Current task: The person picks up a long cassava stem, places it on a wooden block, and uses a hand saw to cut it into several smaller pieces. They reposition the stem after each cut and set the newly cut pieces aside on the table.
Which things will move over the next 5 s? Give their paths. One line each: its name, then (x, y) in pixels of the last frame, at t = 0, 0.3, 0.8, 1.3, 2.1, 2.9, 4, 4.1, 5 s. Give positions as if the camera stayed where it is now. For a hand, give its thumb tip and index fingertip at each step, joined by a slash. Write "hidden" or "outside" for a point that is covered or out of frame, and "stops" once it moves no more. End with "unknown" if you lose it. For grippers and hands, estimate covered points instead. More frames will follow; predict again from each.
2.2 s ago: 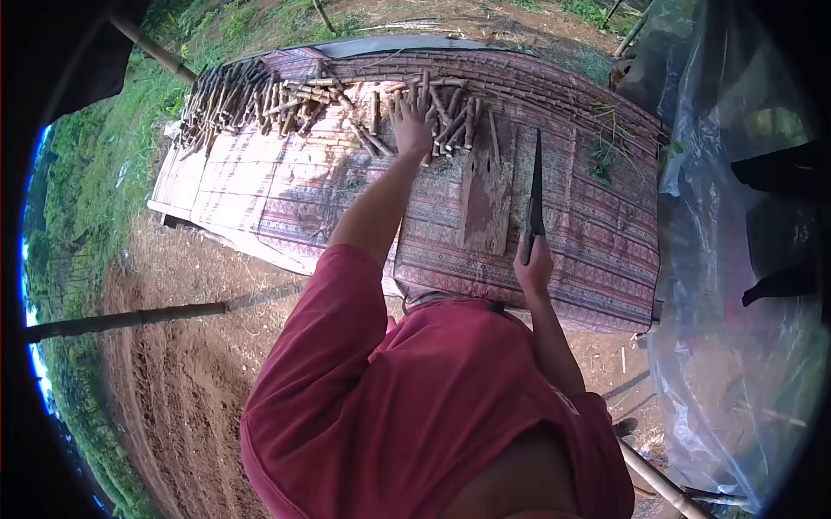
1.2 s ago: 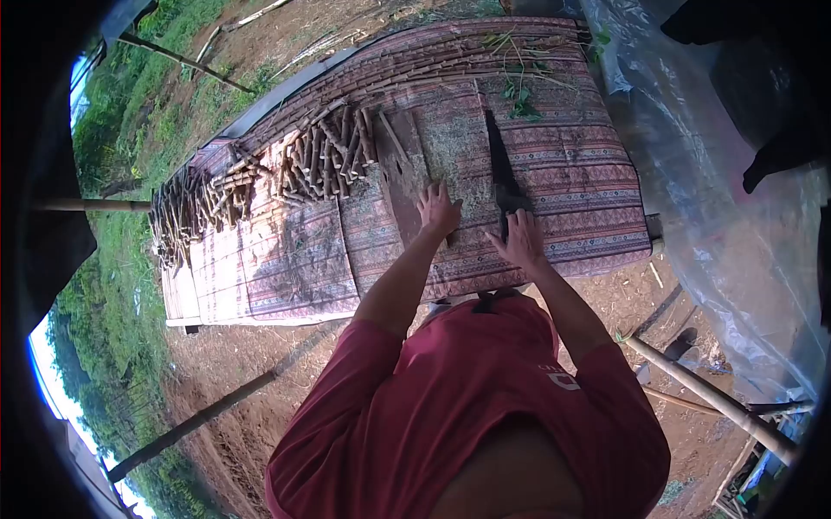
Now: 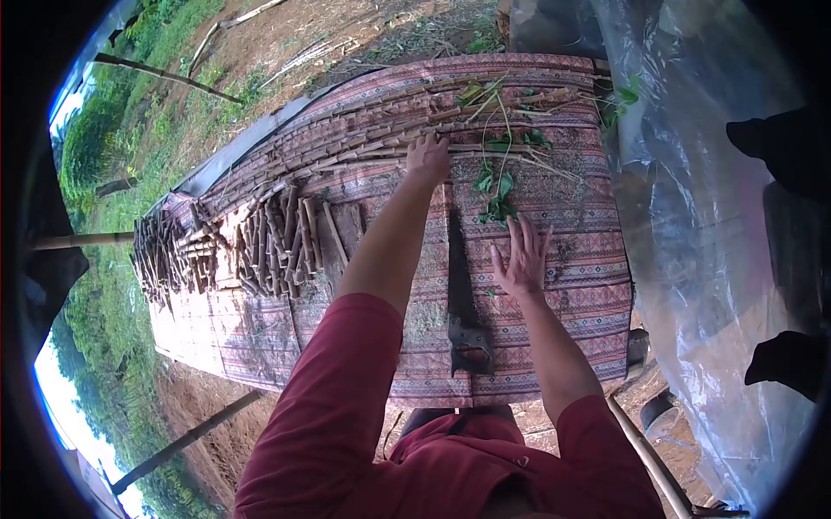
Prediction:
long cassava stem: hidden hidden hidden (370, 140) (370, 140) (356, 156) (353, 149) (367, 153) (190, 179)
left hand: (443, 158)/(444, 144) (446, 148)/(442, 137) (445, 146)/(443, 137) (444, 153)/(448, 136) (455, 139)/(447, 118) (400, 130)/(394, 113) (430, 119)/(419, 111) (446, 131)/(434, 120) (172, 235)/(169, 217)
right hand: (496, 248)/(512, 217) (495, 247)/(515, 217) (496, 246)/(517, 216) (496, 245)/(516, 216) (497, 244)/(514, 214) (496, 243)/(513, 215) (494, 243)/(511, 215) (494, 244)/(512, 216) (373, 388)/(385, 373)

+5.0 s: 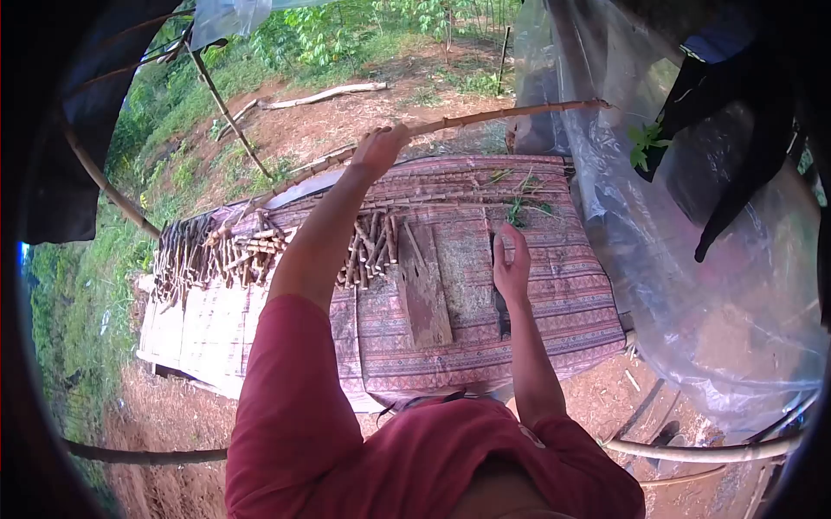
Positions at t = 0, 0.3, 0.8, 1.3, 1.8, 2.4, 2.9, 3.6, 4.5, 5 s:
long cassava stem: (370, 144) (353, 179) (270, 80) (281, 253) (315, 302) (342, 314) (351, 316) (351, 322) (343, 321) (345, 315)
thin pale root strand: hidden hidden hidden (417, 251) (423, 304) (443, 333) (475, 301) (478, 309) (470, 314) (481, 275)
left hand: (405, 139)/(401, 134) (380, 175)/(374, 168) (253, 62)/(261, 66) (246, 248)/(249, 245) (278, 296)/(294, 297) (406, 314)/(400, 289) (417, 316)/(415, 314) (418, 325)/(417, 313) (419, 324)/(417, 317) (406, 314)/(410, 303)
right hand: (498, 239)/(507, 225) (459, 265)/(467, 256) (353, 289)/(383, 252) (445, 277)/(448, 290) (452, 287)/(453, 287) (467, 307)/(462, 310) (478, 315)/(480, 321) (505, 297)/(499, 302) (486, 318)/(497, 314) (494, 300)/(499, 301)

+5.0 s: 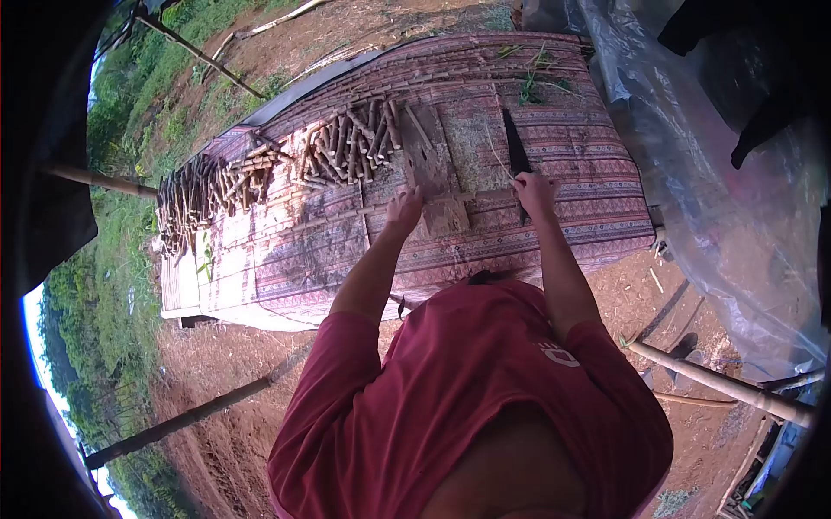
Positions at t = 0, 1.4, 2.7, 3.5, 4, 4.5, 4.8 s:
hand saw with dark blade: (518, 158) (518, 158) (526, 175) (519, 179) (509, 182) (492, 190) (492, 187)
long cassava stem: (353, 213) (351, 209) (354, 195) (355, 194) (358, 198) (346, 205) (348, 199)
left hand: (417, 202)/(420, 190) (434, 216)/(431, 186) (445, 184)/(447, 170) (444, 168)/(448, 161) (452, 168)/(449, 156) (454, 168)/(450, 157) (456, 162)/(450, 157)
right hand: (513, 181)/(519, 182) (515, 221)/(528, 203) (526, 206)/(527, 212) (521, 214)/(522, 222) (523, 212)/(529, 219) (499, 224)/(506, 232) (497, 223)/(503, 233)

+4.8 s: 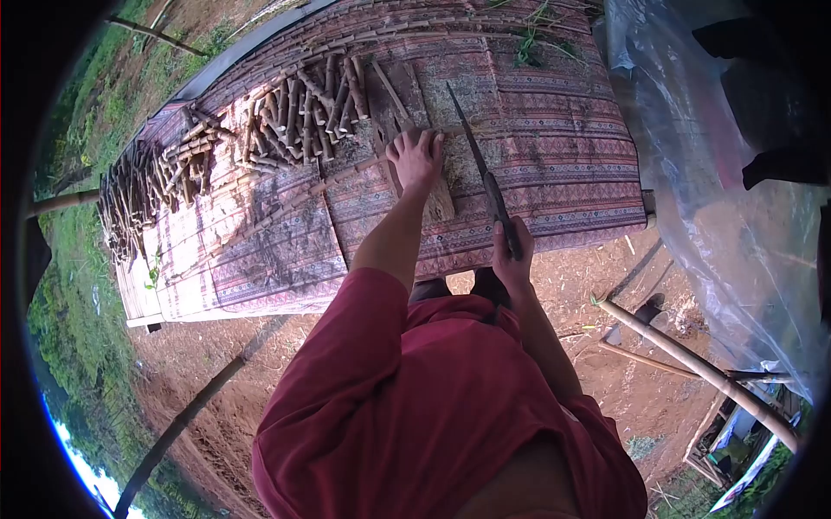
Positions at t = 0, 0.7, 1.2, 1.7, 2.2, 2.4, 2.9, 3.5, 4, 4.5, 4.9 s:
hand saw with dark blade: (487, 175) (481, 190) (480, 186) (480, 188) (482, 182) (481, 180) (477, 185) (475, 179) (477, 182) (488, 214) (473, 178)
right hand: (495, 226)/(501, 236) (491, 239)/(498, 249) (490, 234)/(498, 247) (488, 231)/(496, 245) (495, 227)/(500, 240) (491, 224)/(496, 236) (487, 229)/(489, 240) (483, 223)/(485, 230) (482, 224)/(487, 235) (494, 254)/(497, 266) (478, 222)/(482, 235)

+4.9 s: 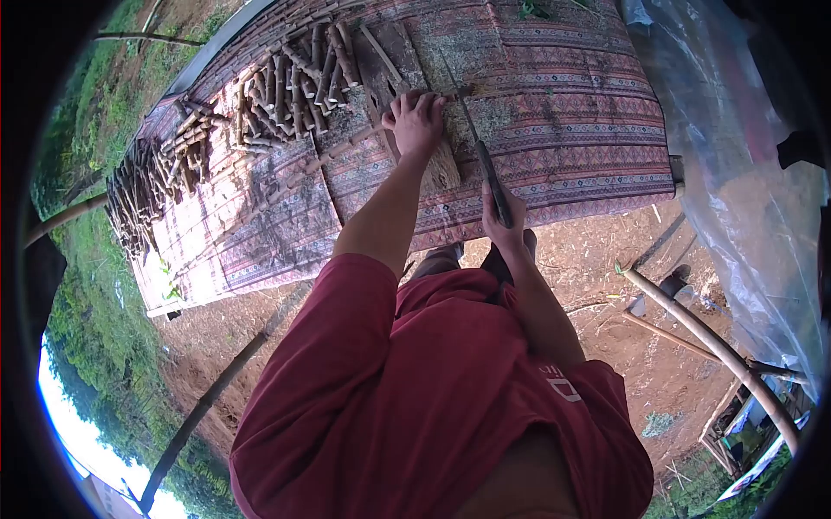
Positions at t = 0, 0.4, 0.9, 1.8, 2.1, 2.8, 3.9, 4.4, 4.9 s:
hand saw with dark blade: (478, 141) (490, 177) (478, 149) (482, 156) (471, 119) (493, 170) (491, 155) (491, 155) (483, 157)
right hand: (484, 190)/(490, 204) (495, 221)/(499, 236) (484, 199)/(491, 210) (489, 206)/(495, 219) (479, 163)/(485, 179) (503, 220)/(505, 231) (503, 204)/(507, 218) (501, 203)/(504, 216) (490, 203)/(495, 217)

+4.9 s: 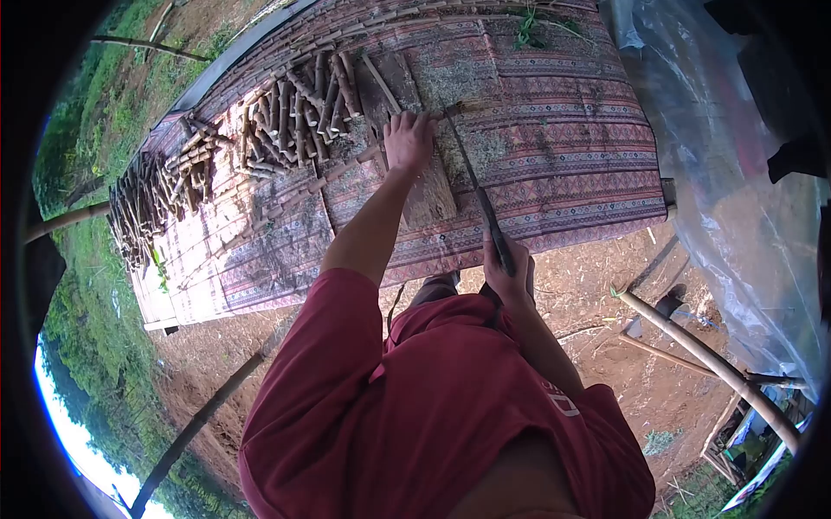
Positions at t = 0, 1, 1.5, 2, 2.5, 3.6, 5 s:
hand saw with dark blade: (478, 189) (488, 207) (475, 167) (469, 168) (463, 160) (536, 180) (505, 154)
long cassava stem: (304, 192) (303, 190) (303, 191) (305, 197) (302, 204) (295, 202) (295, 207)
short cassava root-end stub: hidden hidden hidden hidden (464, 128) outside hidden
left hand: (433, 123)/(427, 113) (435, 128)/(429, 119) (438, 133)/(434, 122) (438, 138)/(433, 127) (434, 136)/(429, 126) (470, 56)/(432, 34) (448, 132)/(449, 115)
right hand: (485, 234)/(489, 247) (501, 256)/(504, 270) (486, 219)/(490, 234) (479, 213)/(485, 228) (471, 210)/(477, 224) (536, 233)/(532, 245) (517, 210)/(514, 201)

